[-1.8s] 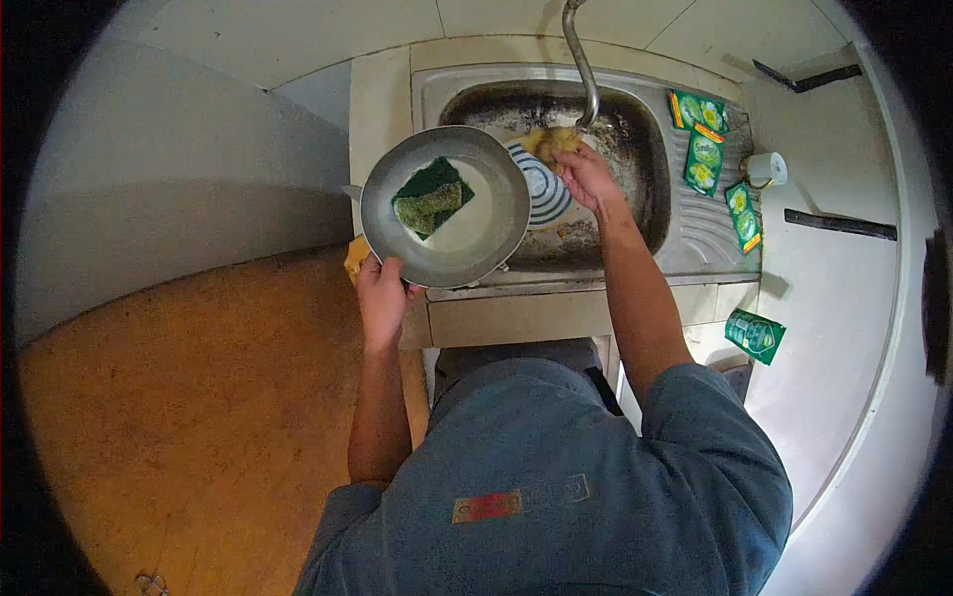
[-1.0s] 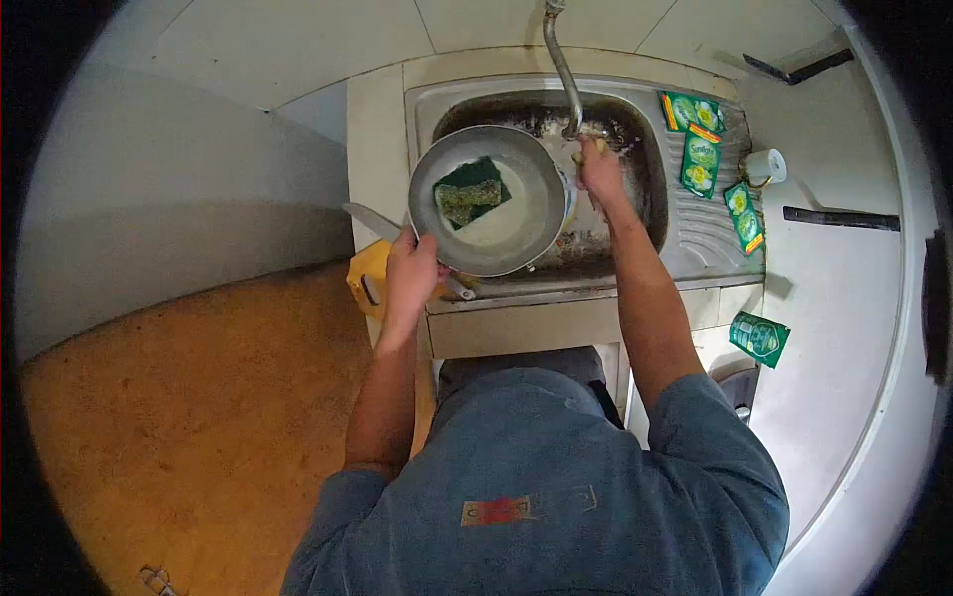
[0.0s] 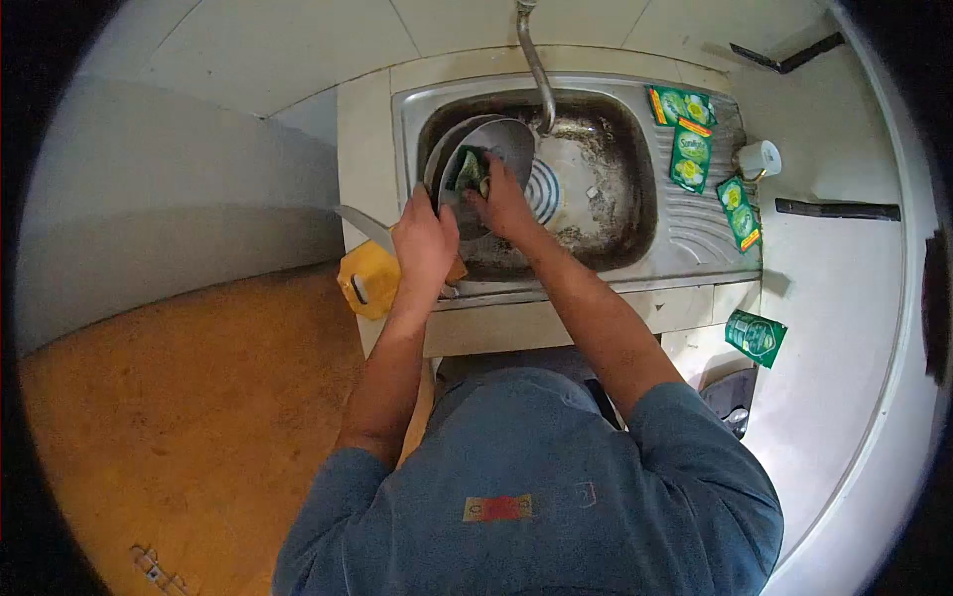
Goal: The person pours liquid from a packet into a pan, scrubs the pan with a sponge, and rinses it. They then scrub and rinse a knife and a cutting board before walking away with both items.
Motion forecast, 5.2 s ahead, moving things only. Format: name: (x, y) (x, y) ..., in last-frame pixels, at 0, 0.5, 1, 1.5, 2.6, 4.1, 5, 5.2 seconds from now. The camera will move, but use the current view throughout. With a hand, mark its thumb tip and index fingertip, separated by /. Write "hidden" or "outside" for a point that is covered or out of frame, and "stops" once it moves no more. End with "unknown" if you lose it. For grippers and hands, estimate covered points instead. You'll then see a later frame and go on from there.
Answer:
round metal pan: (479, 173) (470, 169) (568, 185) (617, 193) (540, 177) (574, 201) (573, 197) (580, 202)
yellow sponge: (484, 182) (486, 176) (583, 204) stops
green dish soap pouch: (755, 337) (755, 337) (755, 337) (754, 334) (616, 201) (635, 208) (640, 223) (653, 212)
left hand: (442, 202)/(420, 184) (425, 203)/(412, 192) (519, 202)/(522, 207) (570, 203)/(570, 205) (498, 200)/(504, 206) (526, 217)/(532, 224) stops
right hand: (468, 191)/(489, 152) (477, 185)/(491, 148) (636, 217)/(652, 192) (750, 337)/(757, 352) (629, 166)/(635, 180) (641, 172)/(660, 182) (648, 185)/(665, 190) (657, 175)/(672, 181)

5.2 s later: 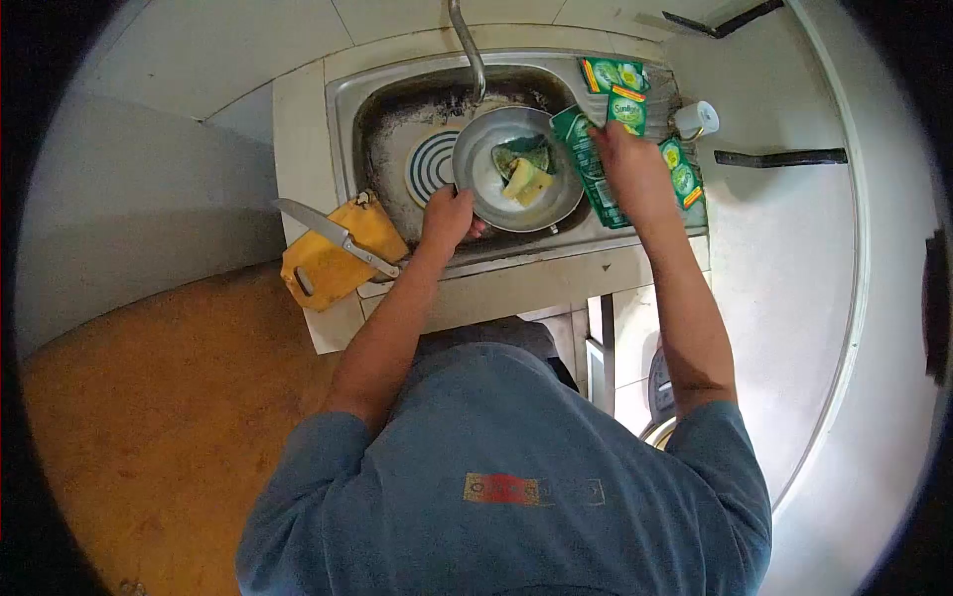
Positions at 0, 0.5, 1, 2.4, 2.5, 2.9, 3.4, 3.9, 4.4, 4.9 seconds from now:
round metal pan: (517, 168) (550, 171) (585, 181) (545, 181) (540, 185) (520, 190) (512, 189) (613, 192) (660, 194) (651, 189)
yellow sponge: (526, 183) (526, 183) (526, 183) (520, 199) (509, 195) (495, 201) (485, 190) (570, 183) (600, 199) (621, 196)
gray-green mesh scrubber: (515, 159) (515, 159) (515, 159) (538, 169) (525, 166) (497, 178) (497, 181) hidden hidden hidden
green dish soap pouch: (591, 167) (613, 191) (655, 204) (713, 259) stops
left hand: (466, 187)/(472, 197) (495, 181)/(497, 192) (527, 187)/(528, 195) (483, 193)/(485, 200) (478, 199)/(481, 204) (459, 204)/(463, 210) (452, 205)/(458, 207) (551, 183)/(547, 193) (607, 177)/(603, 185) (614, 171)/(603, 184)
right hand: (593, 131)/(608, 136) (618, 157)/(634, 165) (667, 180)/(677, 191) (540, 188)/(551, 157) (527, 189)/(529, 159) (506, 197)/(492, 161) (499, 179)/(492, 156) (588, 197)/(595, 168) (631, 205)/(639, 179) (647, 194)/(647, 168)

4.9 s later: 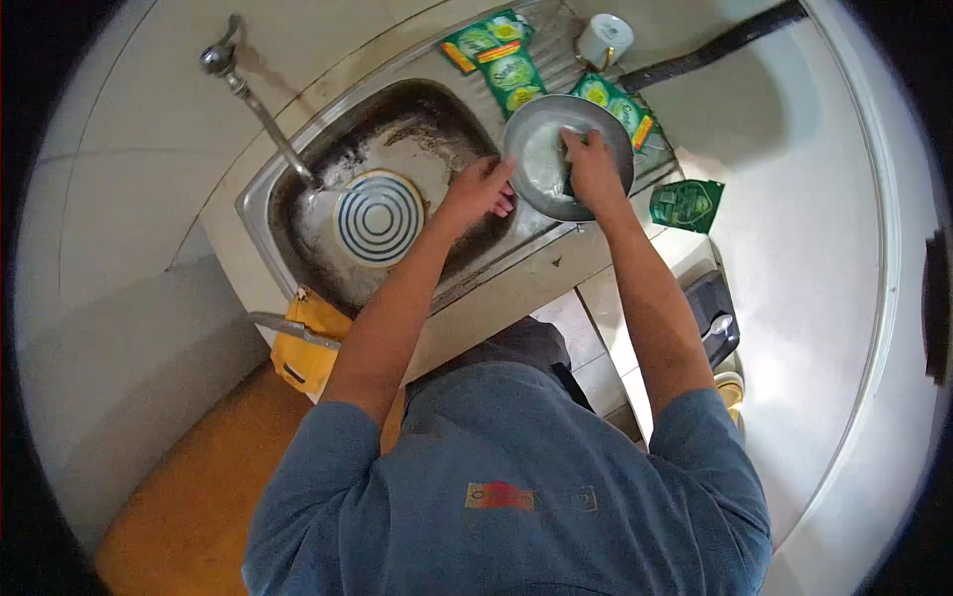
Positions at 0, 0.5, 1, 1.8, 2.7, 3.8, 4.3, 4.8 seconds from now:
yellow sponge: (570, 158) (567, 160) (566, 156) (406, 219) (432, 209) (385, 204) (391, 185) (405, 168)
gray-green mesh scrubber: hidden hidden hidden (386, 222) (414, 206) (389, 225) (395, 205) (408, 190)
steel kitchen knife: (299, 329) (299, 329) (298, 328) (357, 241) (330, 220) (365, 244) stops
left hand: (509, 161)/(509, 177) (339, 285)/(341, 300) (316, 331)/(311, 343) (359, 285)/(362, 287) (317, 236)/(344, 240) (360, 292)/(350, 276) (358, 298)/(346, 283) (362, 303)/(352, 288)
right hand: (576, 157)/(564, 126) (556, 168)/(561, 128) (559, 169)/(567, 141) (390, 222)/(387, 222) (423, 213)/(415, 203) (362, 210)/(367, 202) (369, 189)/(373, 185) (379, 182)/(381, 179)

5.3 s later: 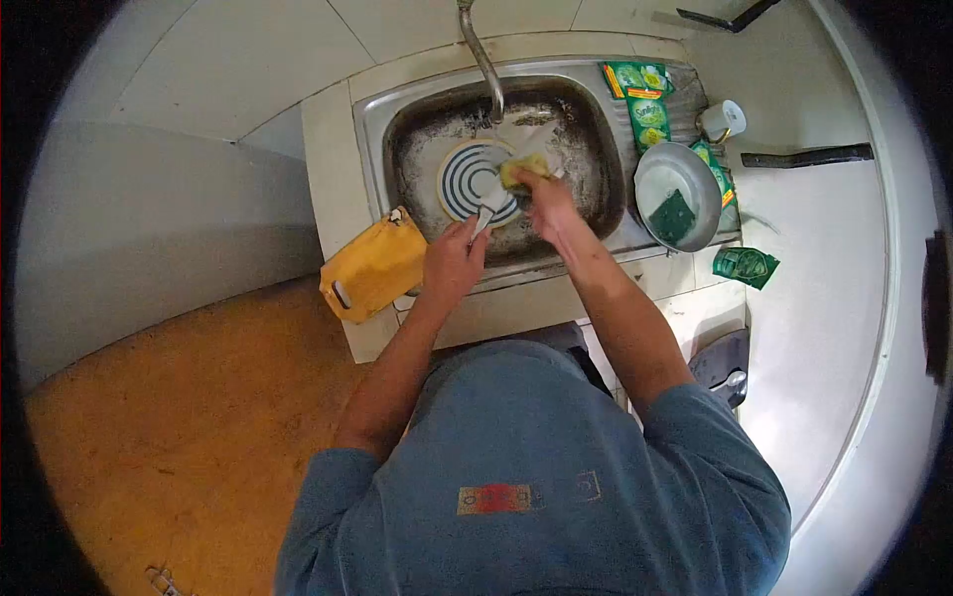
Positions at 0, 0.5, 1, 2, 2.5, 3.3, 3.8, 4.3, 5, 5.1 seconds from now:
yellow sponge: (524, 171) (548, 167) (526, 199) (541, 199) (547, 176) (550, 166) (572, 162) (552, 165) (564, 160) (575, 156)
gray-green mesh scrubber: (520, 189) (540, 152) (522, 183) (531, 181) (538, 159) (545, 151) (548, 153) (540, 152) (549, 150) (563, 140)
right hand: (515, 167)/(515, 165) (552, 172)/(554, 149) (540, 200)/(531, 179) (559, 192)/(548, 170) (557, 180)/(549, 157) (547, 191)/(537, 173) (567, 162)/(561, 157) (549, 167)/(557, 148) (541, 153)/(545, 154) (553, 142)/(556, 141)

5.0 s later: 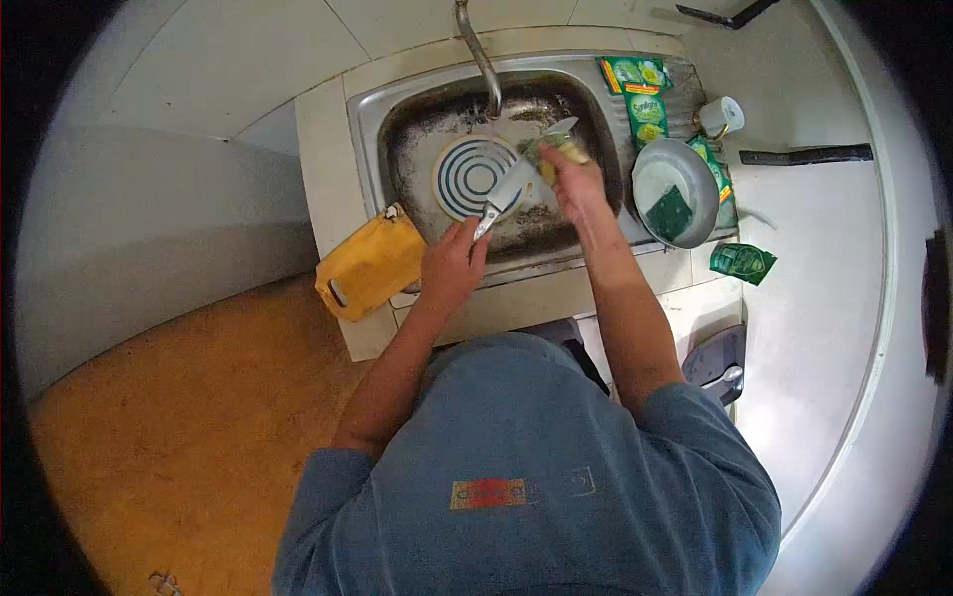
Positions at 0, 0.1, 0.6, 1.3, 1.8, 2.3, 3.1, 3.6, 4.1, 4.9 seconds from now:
yellow sponge: (561, 156) (573, 152) (520, 174) (551, 155) (566, 152) (597, 142) (566, 186) (584, 183) (581, 198) (557, 185)
gray-green mesh scrubber: (546, 146) (561, 136) (508, 157) (540, 146) (547, 147) (586, 132) (559, 171) (580, 171) (574, 184) (545, 204)
steel kitchen knife: (511, 183) (511, 184) (507, 165) (515, 176) (518, 177) (535, 182) (560, 145) (576, 131) (534, 139) (459, 164)
left hand: (485, 235)/(477, 218) (485, 233)/(477, 216) (488, 222)/(480, 205) (496, 220)/(485, 202) (495, 230)/(485, 208) (506, 235)/(498, 213) (529, 189)/(523, 170) (559, 153)/(541, 161) (550, 135)/(537, 165) (459, 154)/(467, 180)
right hand: (538, 150)/(543, 150) (550, 138)/(553, 137) (509, 158)/(508, 154) (534, 142)/(534, 136) (544, 137)/(542, 132) (576, 125)/(575, 128) (555, 167)/(548, 165) (580, 179)/(598, 152) (566, 196)/(588, 167) (529, 171)/(521, 172)

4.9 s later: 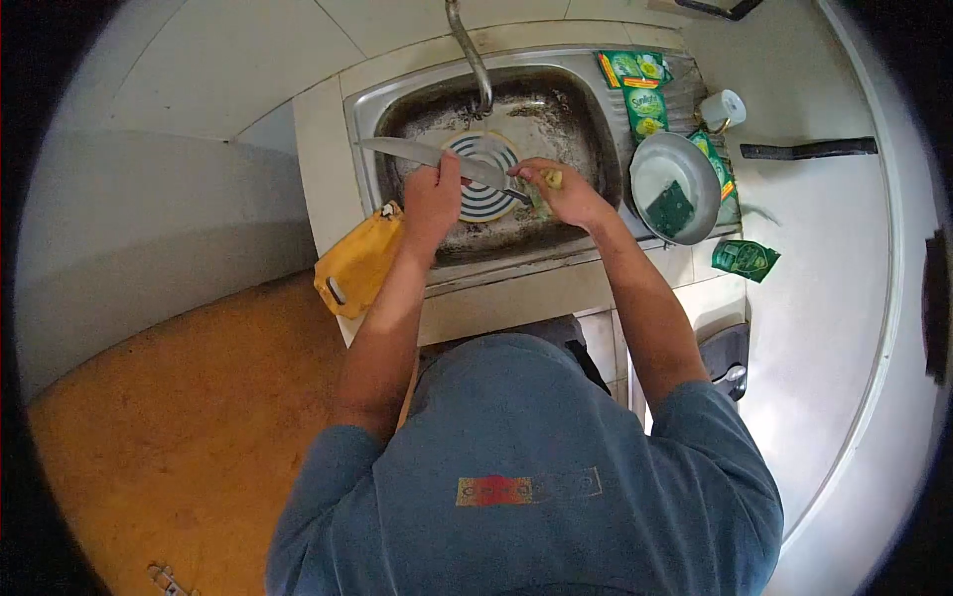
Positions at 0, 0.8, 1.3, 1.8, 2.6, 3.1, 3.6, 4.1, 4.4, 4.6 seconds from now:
yellow sponge: (551, 180) (543, 180) (680, 204) (670, 199) stops
gray-green mesh scrubber: (539, 200) (532, 182) (679, 192) (665, 216) (674, 208) (702, 202) (585, 163) (564, 165) stops
steel kitchen knife: (451, 161) (447, 161) (481, 133) (479, 134) (508, 151) (494, 167) (531, 185) (537, 191) stops
left hand: (450, 151)/(460, 176) (439, 146)/(453, 170) (465, 122)/(479, 145) (461, 128)/(484, 145) (497, 139)/(500, 146) (493, 153)/(497, 161) (529, 175)/(528, 178) (533, 183)/(528, 180) stops
right hand: (523, 167)/(515, 168) (512, 179)/(525, 173) (672, 206)/(714, 188) (529, 149)/(537, 124) (671, 211)/(692, 199) (689, 199)/(699, 191) (580, 168)/(586, 150) (572, 179)/(567, 157) (569, 183)/(561, 163) (567, 182)/(559, 162)

